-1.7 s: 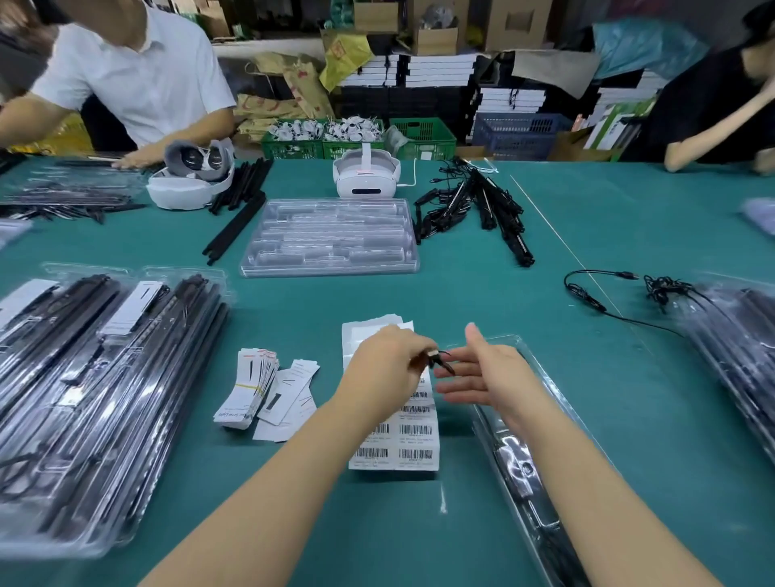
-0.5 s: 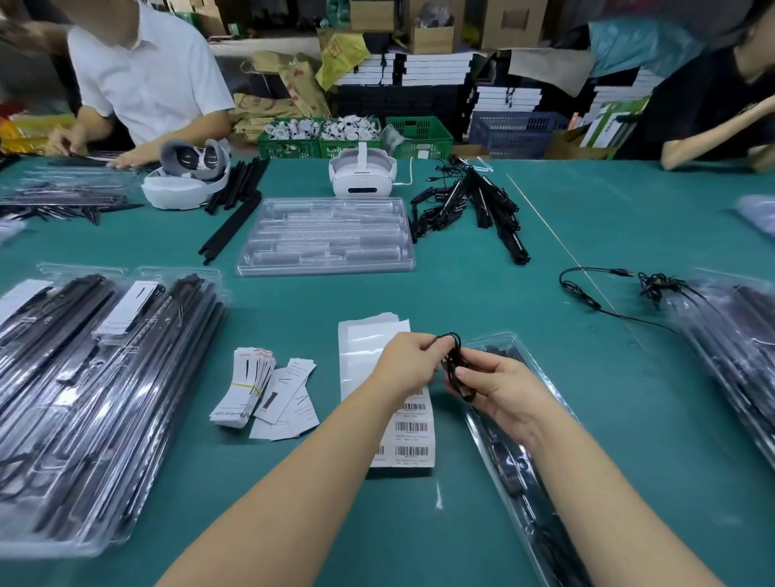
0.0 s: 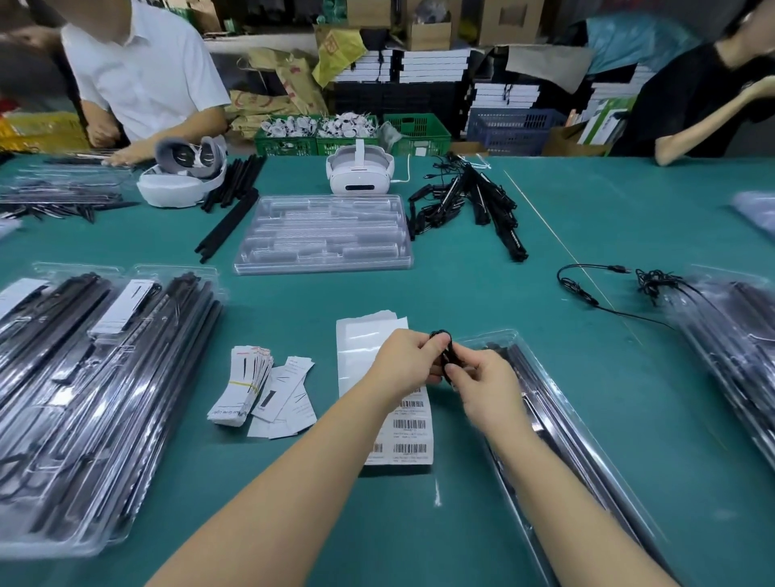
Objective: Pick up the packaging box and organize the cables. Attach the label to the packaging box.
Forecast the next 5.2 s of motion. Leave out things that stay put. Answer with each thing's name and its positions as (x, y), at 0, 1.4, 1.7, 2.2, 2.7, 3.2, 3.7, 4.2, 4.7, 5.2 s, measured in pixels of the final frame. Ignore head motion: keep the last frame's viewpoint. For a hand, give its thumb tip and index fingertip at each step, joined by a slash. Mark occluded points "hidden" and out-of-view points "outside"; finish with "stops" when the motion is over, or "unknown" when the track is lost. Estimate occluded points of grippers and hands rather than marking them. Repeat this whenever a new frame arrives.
clear blister package with black rods: (547, 442) (569, 458) (576, 458) (570, 456) (571, 457) (564, 454) (543, 456) (546, 463) (561, 467) (568, 461)
black coiled USB cable: (446, 356) (464, 392) (461, 377) (479, 381) (481, 374) (474, 376) stops
small white paper card: (281, 389) (281, 389) (281, 389) (281, 389) (281, 389) (281, 389) (290, 376) (299, 364) (438, 372) (450, 382)
left hand: (443, 336)/(448, 357) (460, 357)/(453, 365) (471, 359)/(461, 358) (461, 358)/(465, 363) (459, 373)/(471, 370) (438, 364)/(448, 366) (310, 351)/(304, 364) (286, 371)/(283, 376) (420, 369)/(427, 374) (437, 387)/(448, 383)
right hand: (449, 365)/(435, 343) (485, 386)/(492, 351) (486, 386)/(491, 351) (479, 394)/(487, 356) (480, 391)/(487, 355) (472, 400)/(482, 360) (468, 402)/(480, 361) (469, 403)/(479, 362) (474, 398)/(481, 362) (477, 395)/(482, 361)

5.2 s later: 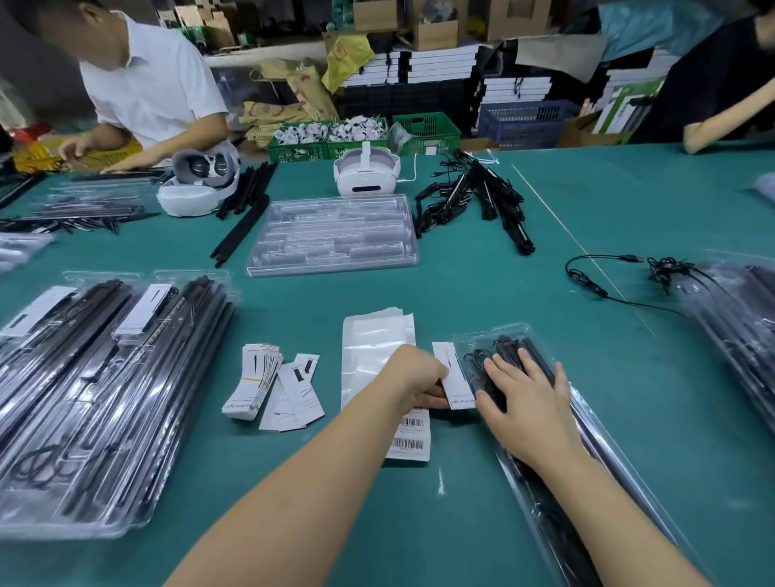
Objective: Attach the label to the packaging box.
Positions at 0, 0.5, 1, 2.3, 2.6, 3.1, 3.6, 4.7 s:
clear blister package with black rods: (557, 443) (558, 442) (557, 443) (555, 443) (556, 443) (554, 440) (556, 433) (536, 418)
small white paper card: (454, 375) (453, 374) (449, 375) (489, 375) (491, 378) (485, 376) (484, 358) (462, 343)
left hand: (441, 379)/(452, 376) (438, 374)/(447, 370) (437, 369)/(441, 370) (474, 338)/(475, 361) (472, 351)/(472, 366) (461, 346)/(450, 356) (477, 336)/(455, 340) (446, 322)/(433, 322)
right hand: (481, 387)/(487, 354) (482, 386)/(487, 353) (482, 385)/(487, 352) (479, 386)/(487, 350) (477, 392)/(486, 352) (463, 402)/(484, 357) (484, 409)/(485, 373) (467, 397)/(464, 329)

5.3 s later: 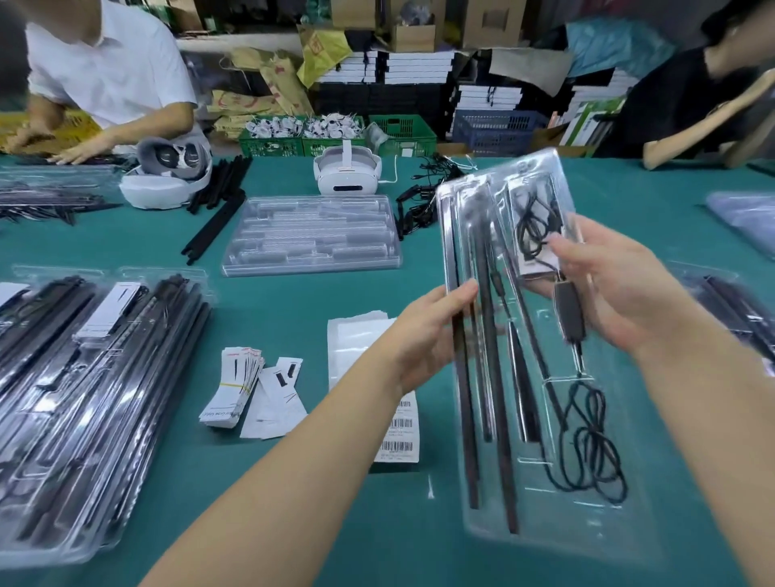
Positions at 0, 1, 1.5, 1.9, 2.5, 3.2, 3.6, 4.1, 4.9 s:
clear blister package with black rods: (533, 345) (510, 375) (487, 366) (487, 384) (482, 401) (476, 397) stops
black coiled USB cable: (535, 226) (553, 278) (501, 277) (509, 301) (488, 319) (480, 321) stops
small white paper card: (535, 242) (543, 303) (500, 284) (507, 310) (488, 335) (482, 339) stops
sheet of barcode stickers: (375, 393) (375, 393) (375, 393) (375, 393) (372, 397) (366, 379) (364, 374) (359, 378) (358, 382)
small barcode label: hidden (354, 405) (354, 405) (354, 405) (354, 405) (356, 385) (357, 383) (356, 388) (347, 391)
left hand: (479, 288)/(485, 298) (499, 348)/(490, 335) (478, 352)/(461, 341) (457, 344)/(431, 323) (353, 390)/(338, 372) (347, 386)/(350, 364) (362, 392)/(362, 374) (357, 390)/(359, 379) (359, 395)/(356, 376)
right hand: (544, 242)/(522, 220) (538, 227)/(540, 242) (506, 314)/(502, 327) (499, 368)/(499, 356) (482, 366)/(504, 356) (379, 380)/(416, 336) (383, 373)/(380, 364) (371, 369)/(364, 363) (374, 365)/(365, 365)

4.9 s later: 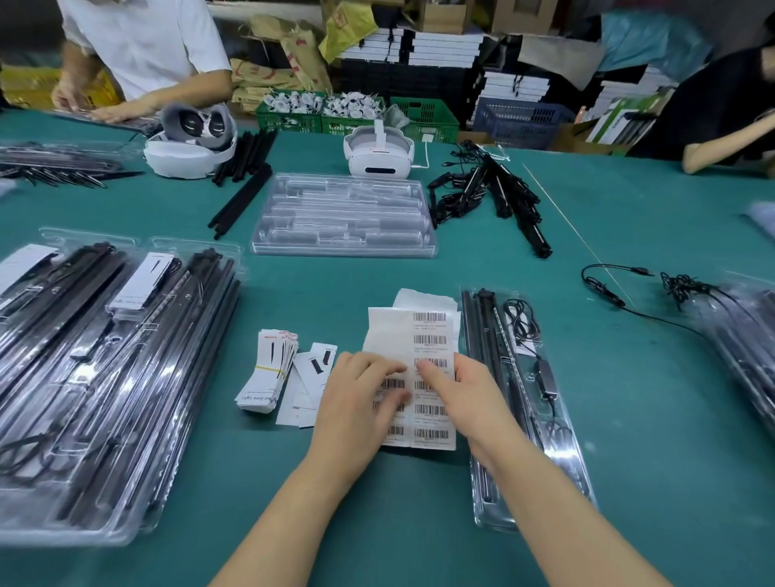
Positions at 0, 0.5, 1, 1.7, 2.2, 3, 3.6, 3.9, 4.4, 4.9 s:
sheet of barcode stickers: (413, 378) (416, 383) (415, 380) (462, 412) (412, 372) stops
small barcode label: (392, 385) (398, 388) (395, 401) (486, 378) (432, 332) (572, 411) (577, 443) (578, 427) (574, 459) (570, 458)
left hand: (403, 389)/(402, 370) (406, 391)/(405, 383) (390, 391)/(392, 386) (481, 367)/(468, 349) (441, 323)/(452, 319) (573, 389)/(570, 393) (587, 410)/(569, 414) (574, 401)/(568, 413) (577, 446)/(561, 442) (573, 447)/(560, 446)
right hand: (420, 360)/(411, 359) (414, 364)/(410, 359) (419, 361)/(420, 359) (518, 365)/(497, 372) (468, 447)/(453, 432) (575, 418)/(567, 442) (587, 455)/(589, 478) (593, 449)/(578, 462) (600, 455)/(586, 441) (590, 470)/(576, 444)

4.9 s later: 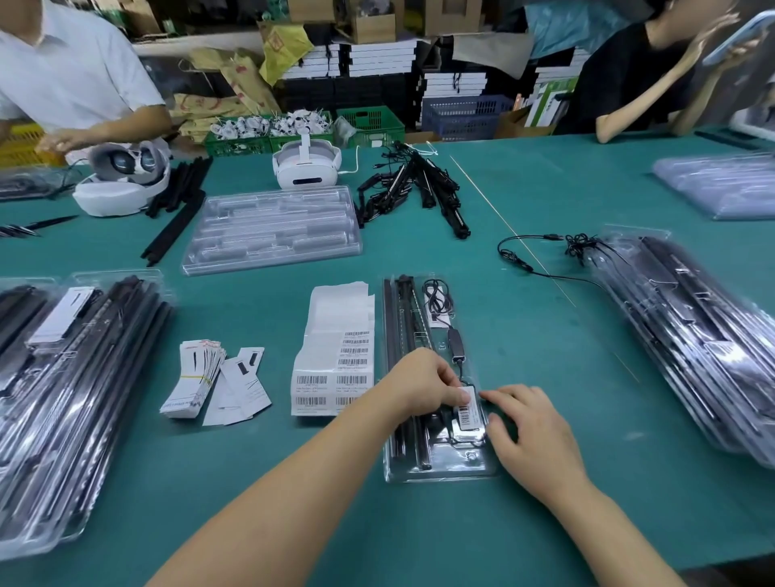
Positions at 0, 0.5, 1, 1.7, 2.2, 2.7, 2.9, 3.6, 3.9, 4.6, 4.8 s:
clear blister package with black rods: (432, 372) (432, 372) (432, 372) (432, 372) (435, 372) (458, 355) (468, 345) (182, 279) outside outside outside
small white paper card: (438, 315) (438, 315) (438, 315) (438, 315) (437, 314) (435, 294) (447, 289) (172, 188) outside outside outside
left hand: (472, 399)/(458, 399) (471, 402)/(458, 398) (480, 412)/(454, 371) (479, 420)/(458, 371) (428, 381)/(402, 345) (447, 323)/(463, 324) (468, 372)/(482, 367) (97, 274)/(110, 298) outside outside (46, 336)/(14, 325)
right hand: (492, 418)/(481, 398) (472, 421)/(482, 401) (477, 424)/(481, 402) (498, 411)/(483, 402) (483, 370)/(481, 376) (505, 314)/(448, 369) (468, 351)/(447, 363) (400, 356)/(417, 332) (426, 377)/(450, 356) (431, 380)/(453, 360) (434, 378)/(451, 356)

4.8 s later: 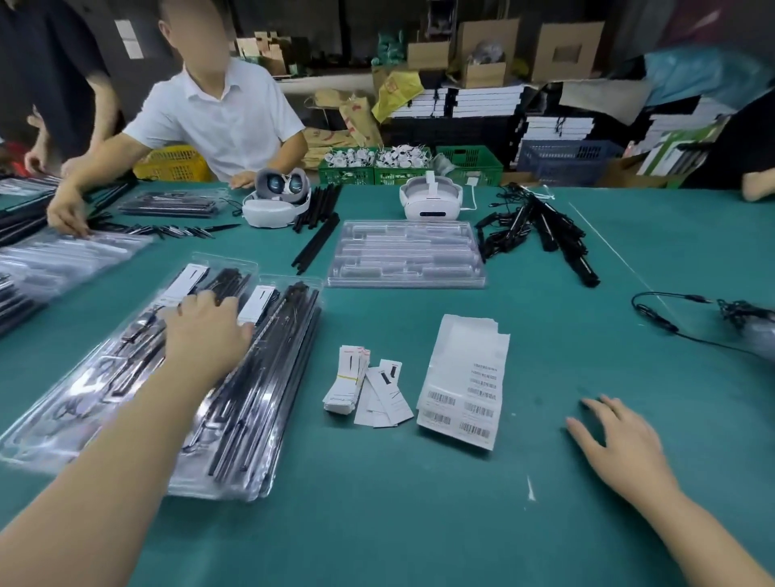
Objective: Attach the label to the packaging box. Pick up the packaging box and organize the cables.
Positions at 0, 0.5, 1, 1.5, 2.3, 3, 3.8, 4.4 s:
clear blister package with black rods: (133, 357) (259, 316) stops
small white paper card: (183, 284) (232, 278) stops
clear blister package with black rods: outside outside hidden hidden (773, 400) outside outside (689, 385)
black coiled USB cable: (668, 313) (668, 313) (668, 313) (650, 310) (610, 303) (624, 296) (632, 202) (491, 230)
left hand: (249, 324)/(226, 311) (594, 440)/(580, 412) unknown
right hand: (570, 424)/(585, 405) outside unknown

